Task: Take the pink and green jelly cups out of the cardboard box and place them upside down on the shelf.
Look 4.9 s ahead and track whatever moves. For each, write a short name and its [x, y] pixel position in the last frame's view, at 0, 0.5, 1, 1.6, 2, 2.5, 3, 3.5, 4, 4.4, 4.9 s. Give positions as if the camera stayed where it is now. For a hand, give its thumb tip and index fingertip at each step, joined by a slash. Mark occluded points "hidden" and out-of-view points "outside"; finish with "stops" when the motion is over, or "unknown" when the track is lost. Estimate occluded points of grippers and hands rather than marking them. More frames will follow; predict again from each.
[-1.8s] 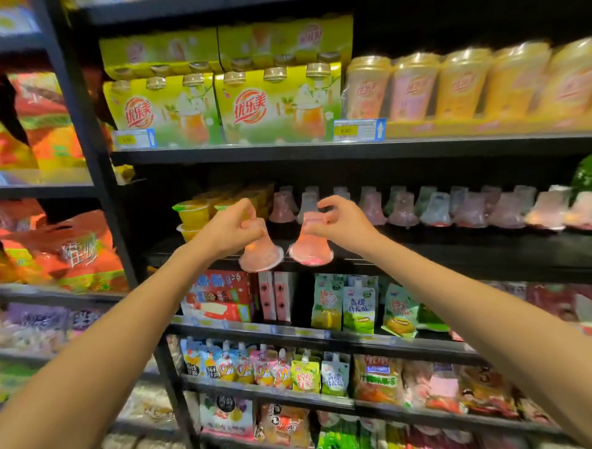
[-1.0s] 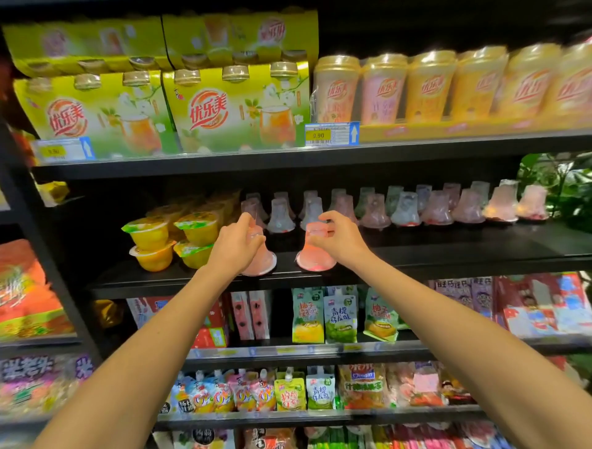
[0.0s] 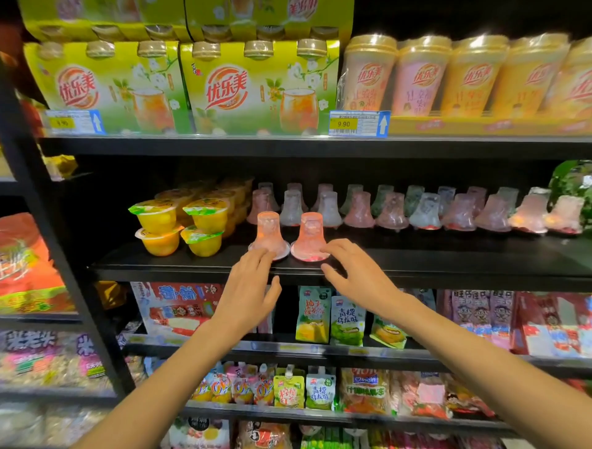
peach-pink jelly cup: [268, 237] [266, 234] [257, 223] stops
pink jelly cup: [311, 238] [306, 235] [293, 225] [289, 221] stops
left hand: [277, 279]/[274, 253] [280, 274]/[271, 253] [267, 249]/[258, 242] [265, 245]/[256, 238] [261, 249]/[256, 242] [259, 312]/[255, 283] outside outside outside outside outside
right hand: [324, 265]/[320, 247] [317, 263]/[312, 251] [307, 252]/[301, 240] [302, 248]/[299, 235] [298, 253]/[297, 241] [282, 324]/[272, 298] outside outside outside outside outside

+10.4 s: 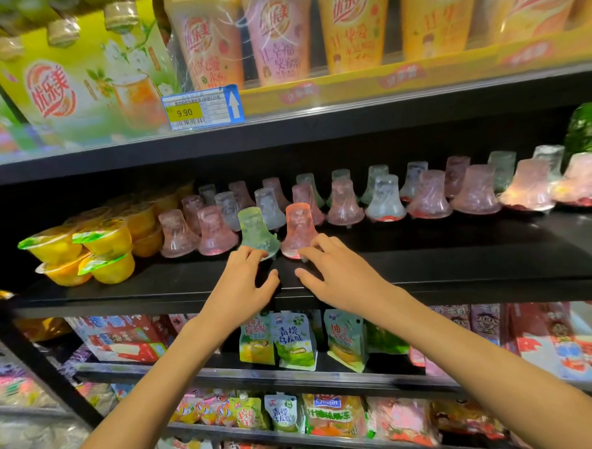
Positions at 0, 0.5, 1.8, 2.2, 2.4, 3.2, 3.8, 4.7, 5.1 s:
pink jelly cup: [300, 231] [300, 225] [298, 216] stops
left hand: [277, 269]/[269, 249] [283, 263]/[274, 240] [131, 390]/[128, 361] outside outside outside outside outside outside
right hand: [296, 270]/[303, 257] [295, 263]/[300, 241] [165, 367]/[154, 339] outside outside outside outside outside outside

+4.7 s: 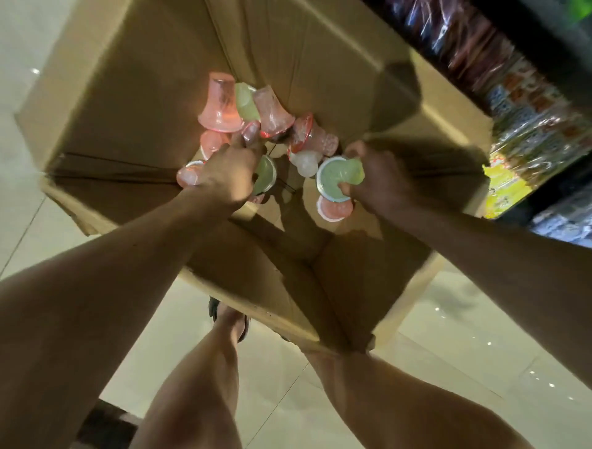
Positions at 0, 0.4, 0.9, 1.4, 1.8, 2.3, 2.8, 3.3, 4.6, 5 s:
green jelly cup: [263, 175] [169, 107] hidden hidden hidden hidden hidden hidden hidden hidden
green jelly cup: [339, 177] [351, 130] hidden hidden hidden hidden hidden hidden hidden hidden
left hand: [244, 174]/[261, 133] [183, 136]/[186, 34] unknown
right hand: [340, 188]/[347, 158] [360, 159]/[367, 92] unknown

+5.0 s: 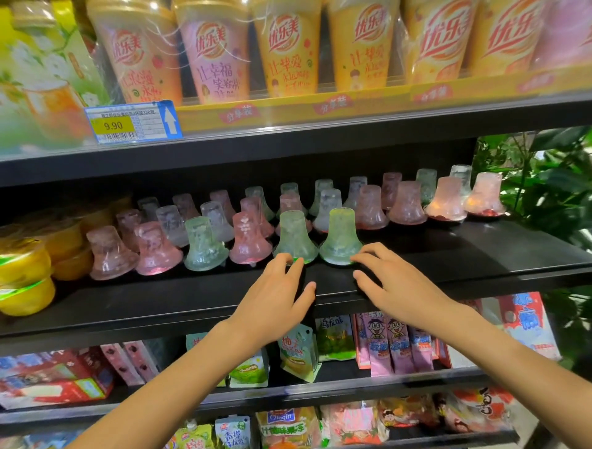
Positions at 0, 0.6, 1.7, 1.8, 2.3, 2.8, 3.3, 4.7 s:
left hand: [314, 281]/[303, 259] [316, 275]/[303, 255] [171, 337]/[160, 305] [122, 363]/[117, 333] outside outside outside outside
right hand: [354, 270]/[350, 253] [350, 258]/[346, 242] [223, 303]/[229, 277] [178, 328]/[183, 299] outside outside outside outside

